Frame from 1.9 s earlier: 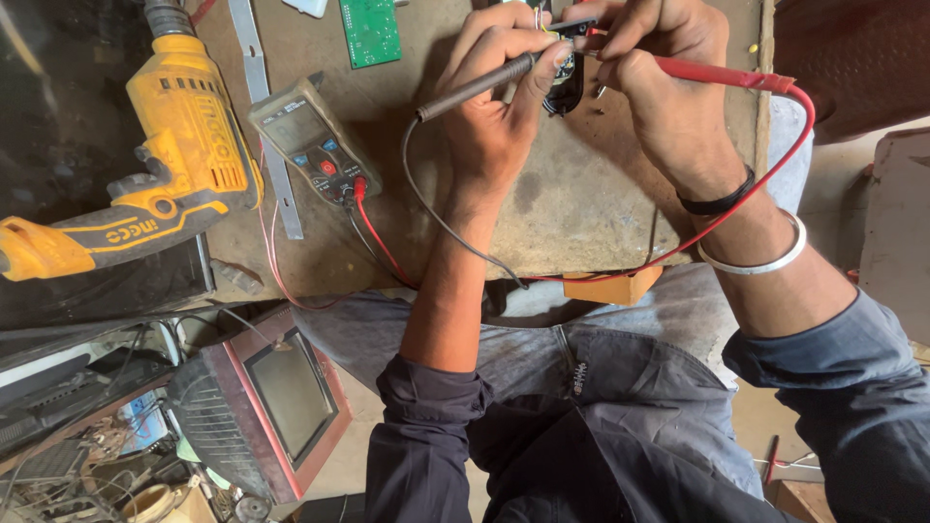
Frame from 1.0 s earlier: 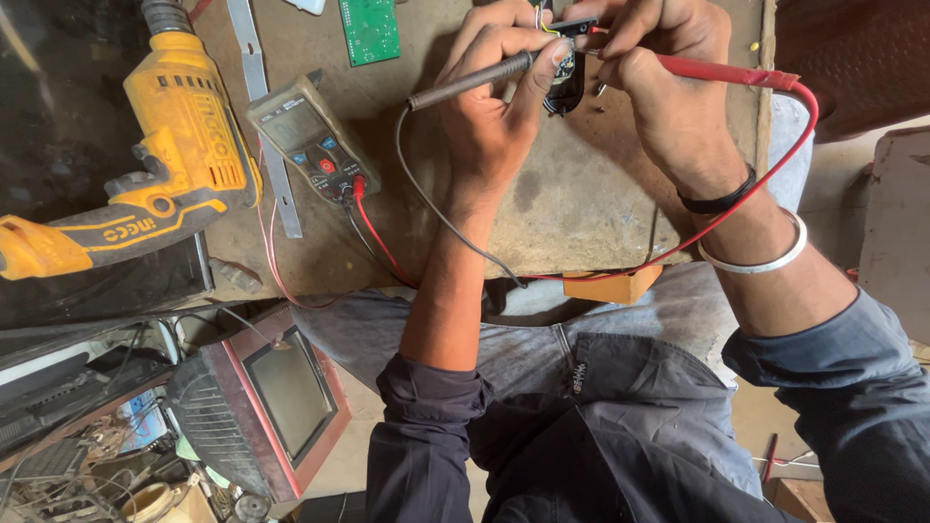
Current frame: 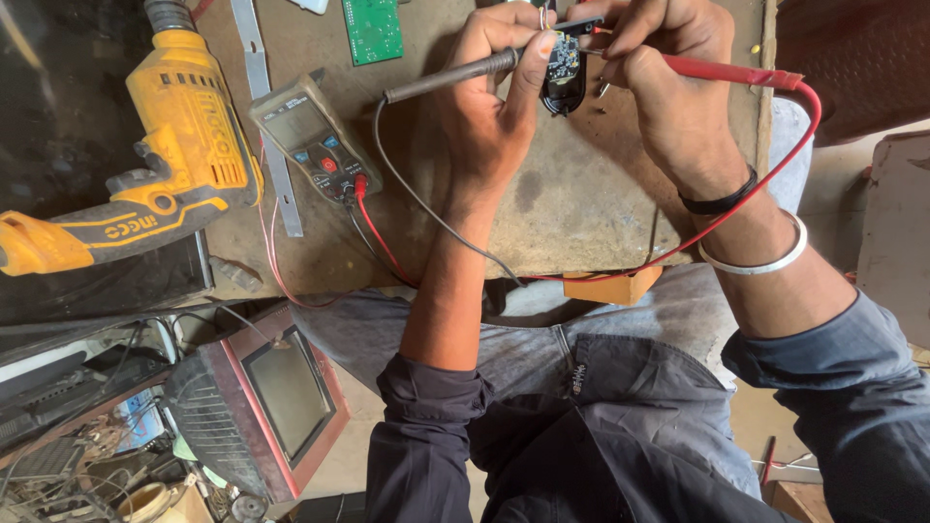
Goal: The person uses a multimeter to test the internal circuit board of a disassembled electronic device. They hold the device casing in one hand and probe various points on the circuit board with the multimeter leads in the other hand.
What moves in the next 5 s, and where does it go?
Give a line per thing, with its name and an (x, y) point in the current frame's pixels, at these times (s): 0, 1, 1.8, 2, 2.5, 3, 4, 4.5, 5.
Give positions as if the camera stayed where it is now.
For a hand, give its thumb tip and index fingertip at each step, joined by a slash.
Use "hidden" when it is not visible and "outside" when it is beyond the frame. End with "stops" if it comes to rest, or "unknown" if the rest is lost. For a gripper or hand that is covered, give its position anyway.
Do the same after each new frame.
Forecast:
black multimeter probe: (456, 76) (465, 85) (452, 78) (455, 79) (474, 62) (479, 48) (461, 53) (451, 59) (474, 80)
red multimeter probe: (703, 68) (707, 60) (621, 109) (622, 110) (618, 107) (633, 110) (702, 66) (701, 98) (656, 95)
black device casing with circuit board: (564, 73) (559, 77) (561, 92) (563, 91) (565, 89) (562, 90) (566, 85) (556, 93) (554, 55)
left hand: (545, 45)/(540, 45) (553, 46)/(542, 33) (534, 46)/(544, 64) (536, 41)/(545, 66) (529, 37)/(537, 63) (549, 39)/(547, 42) (527, 29)/(530, 32) (509, 24)/(512, 42) (520, 45)/(514, 26)
right hand: (629, 53)/(620, 59) (634, 40)/(621, 38) (555, 69)/(569, 56) (554, 66)/(569, 59) (557, 66)/(574, 55) (562, 59)/(572, 46) outside/(623, 16) (662, 25)/(590, 37) (603, 76)/(628, 58)

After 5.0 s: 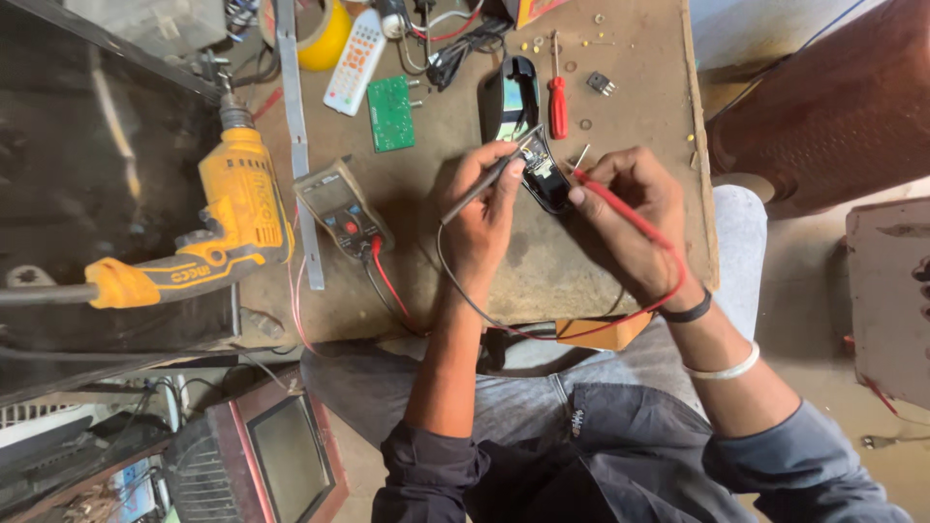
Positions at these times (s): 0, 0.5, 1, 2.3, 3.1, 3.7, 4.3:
red multimeter probe: (619, 208) (599, 208) (603, 219) (614, 218) (596, 211) (586, 211) (585, 214)
black device casing with circuit board: (542, 173) (546, 176) (549, 185) (550, 192) (556, 195) (548, 202) (542, 195)
left hand: (516, 164)/(512, 149) (523, 173)/(515, 159) (524, 177)/(525, 169) (521, 178)/(527, 171) (539, 188)/(535, 177) (530, 183)/(526, 173) (513, 173)/(518, 162)
right hand: (578, 191)/(597, 180) (579, 211)/(590, 189) (579, 212)/(588, 193) (592, 211)/(595, 198) (571, 207)/(583, 176) (558, 225)/(574, 182) (554, 232)/(573, 185)

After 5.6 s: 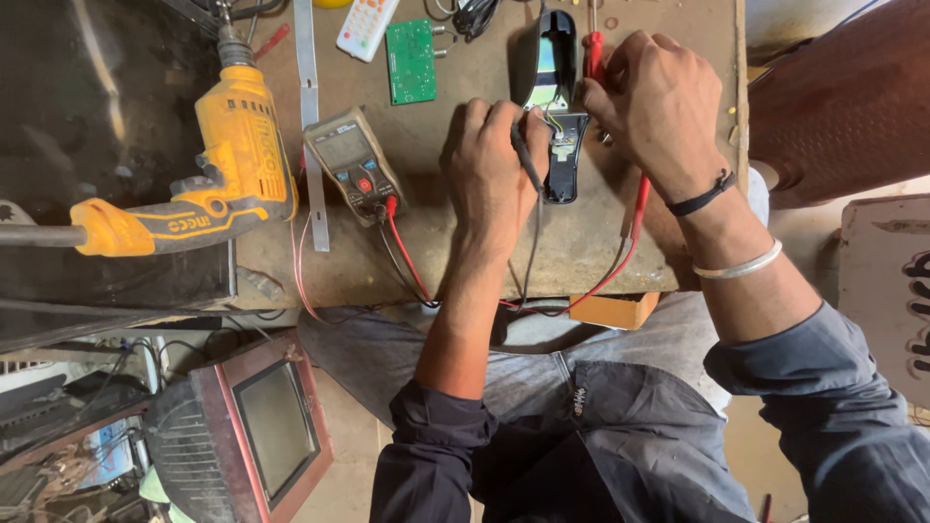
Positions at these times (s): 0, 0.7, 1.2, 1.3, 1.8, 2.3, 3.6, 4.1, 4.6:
black multimeter probe: (522, 150) (471, 121) (488, 87) stops
black device casing with circuit board: (561, 155) (561, 155) (561, 155) (554, 143) (544, 135) stops
red-handled screwdriver: (593, 55) (654, 75) (635, 107) (635, 105) (629, 115) (637, 122) (633, 119) (615, 114) (602, 125)
left hand: (535, 114)/(519, 122) (468, 134)/(447, 70) (590, 177)/(503, 58) (574, 183)/(516, 65) (569, 172)/(530, 73) (569, 170)/(533, 81) (573, 167)/(540, 89) stops
right hand: (594, 90)/(621, 78) (670, 84)/(685, 62) (620, 126)/(648, 81) (622, 128)/(658, 64) (605, 132)/(654, 91) (609, 135)/(657, 111) (608, 124)/(642, 104) (582, 127)/(605, 116) (597, 127)/(628, 118)

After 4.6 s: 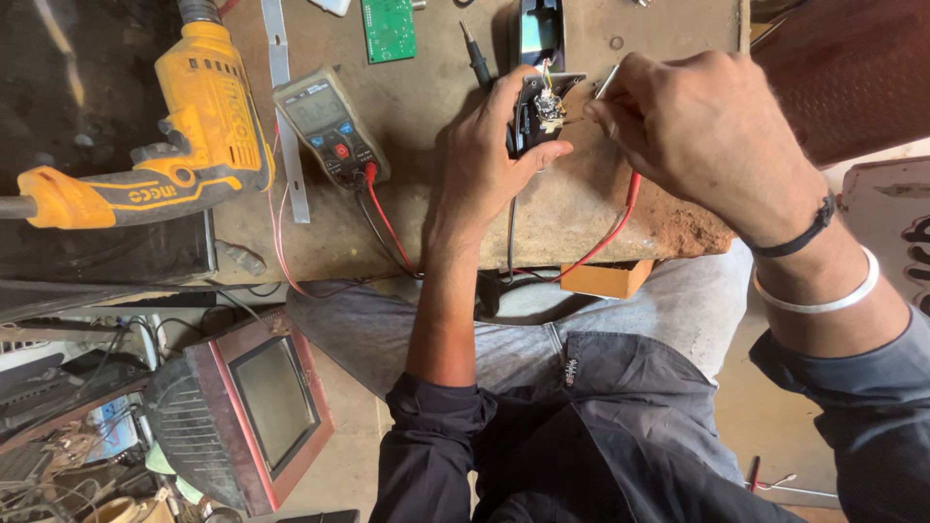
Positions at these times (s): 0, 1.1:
right hand: (599, 111)/(632, 100) (574, 128)/(578, 100)

